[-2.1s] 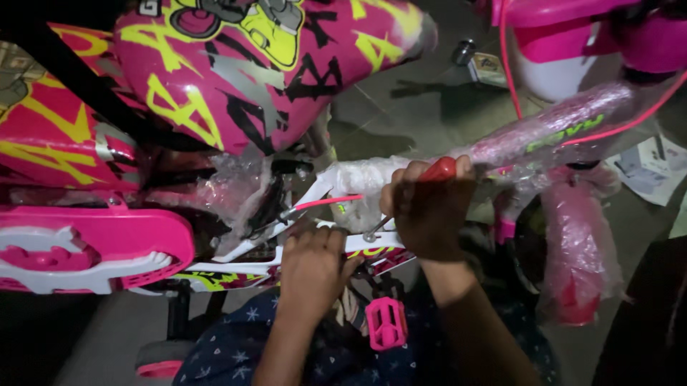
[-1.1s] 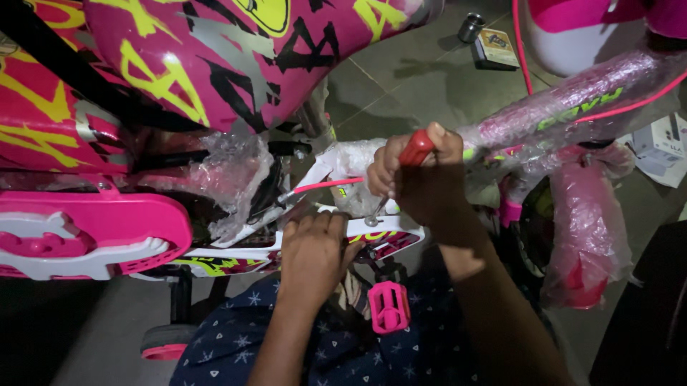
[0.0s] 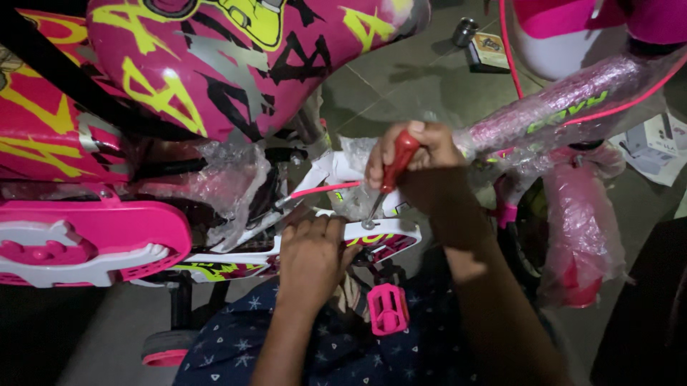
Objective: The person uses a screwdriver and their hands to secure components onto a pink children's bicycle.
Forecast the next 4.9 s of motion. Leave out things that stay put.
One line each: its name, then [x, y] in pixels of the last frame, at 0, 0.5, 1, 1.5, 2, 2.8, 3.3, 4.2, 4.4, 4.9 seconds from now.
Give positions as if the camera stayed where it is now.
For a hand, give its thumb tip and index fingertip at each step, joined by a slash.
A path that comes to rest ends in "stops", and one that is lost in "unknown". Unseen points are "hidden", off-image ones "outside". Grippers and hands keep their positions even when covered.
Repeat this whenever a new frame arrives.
red-handled screwdriver: [393, 174] [404, 174] [415, 174] [409, 170] [368, 168] [393, 173] [404, 168] [391, 173] [390, 174] [381, 183]
right hand: [419, 123]/[392, 159] [363, 193]/[355, 207] [449, 128]/[424, 162] [440, 112]/[413, 146] [358, 117]/[350, 145] [409, 105]/[406, 145] [434, 87]/[422, 133] [402, 101]/[400, 134] [398, 103]/[397, 133] [362, 139]/[366, 146]

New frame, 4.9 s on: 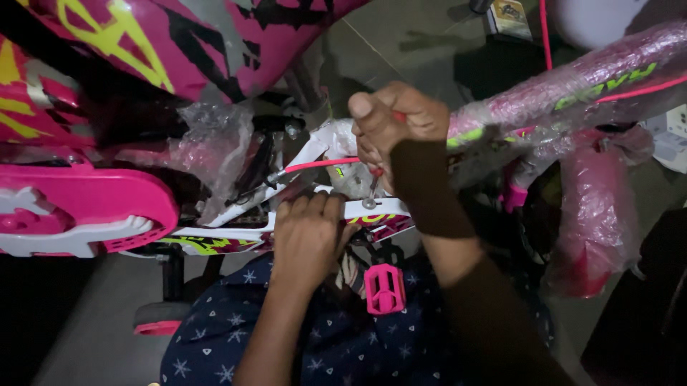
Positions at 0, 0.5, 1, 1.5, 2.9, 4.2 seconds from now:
red-handled screwdriver: [385, 155] [400, 155] [407, 148] [381, 143] [424, 154] [402, 142]
right hand: [367, 104]/[371, 113] [405, 87]/[402, 118] [446, 63]/[426, 111] [386, 79]/[385, 113] [477, 89]/[457, 117] [430, 50]/[416, 103]

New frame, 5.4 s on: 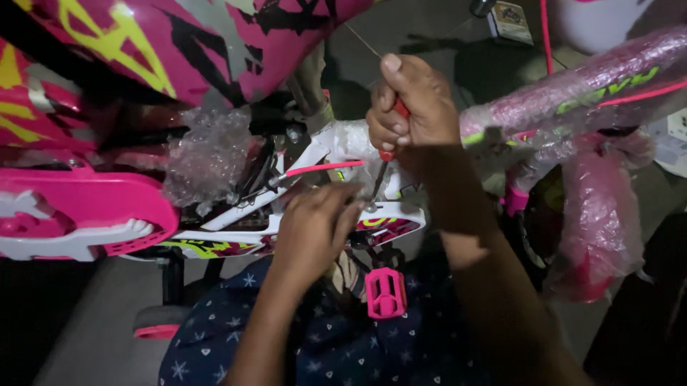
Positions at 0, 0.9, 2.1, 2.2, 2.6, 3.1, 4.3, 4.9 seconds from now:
red-handled screwdriver: [391, 143] [394, 145] [507, 170] [544, 171] [531, 190] [447, 166] [415, 134] [408, 139]
left hand: [364, 208]/[356, 189] [384, 181]/[379, 175] [398, 261]/[391, 239] [431, 293]/[423, 275] [471, 322]/[458, 300] [402, 288]/[372, 265] [421, 257]/[409, 237] [360, 227]/[342, 199]
right hand: [397, 59]/[394, 101] [407, 57]/[404, 97] [495, 180]/[530, 151] [551, 167]/[628, 138] [551, 189]/[643, 163] [437, 168]/[498, 107] [418, 136]/[429, 80] [407, 149]/[422, 99]

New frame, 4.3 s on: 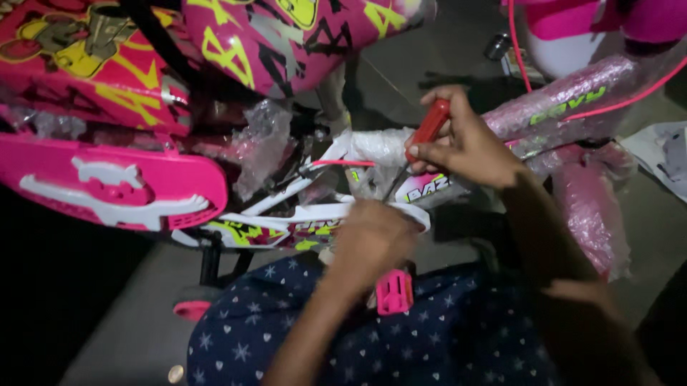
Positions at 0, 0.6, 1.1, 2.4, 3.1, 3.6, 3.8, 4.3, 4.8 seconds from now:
red-handled screwdriver: [416, 147] [411, 151] [438, 167] [425, 149] [419, 145] stops
left hand: [417, 252]/[407, 234] [367, 227]/[353, 202] stops
right hand: [419, 149]/[429, 104] [410, 160]/[424, 119] [438, 170]/[460, 134] [429, 151]/[443, 109] [425, 147]/[436, 105] [411, 151]/[422, 107] [413, 151]/[427, 107] [417, 146]/[425, 106] [421, 145]/[428, 108]

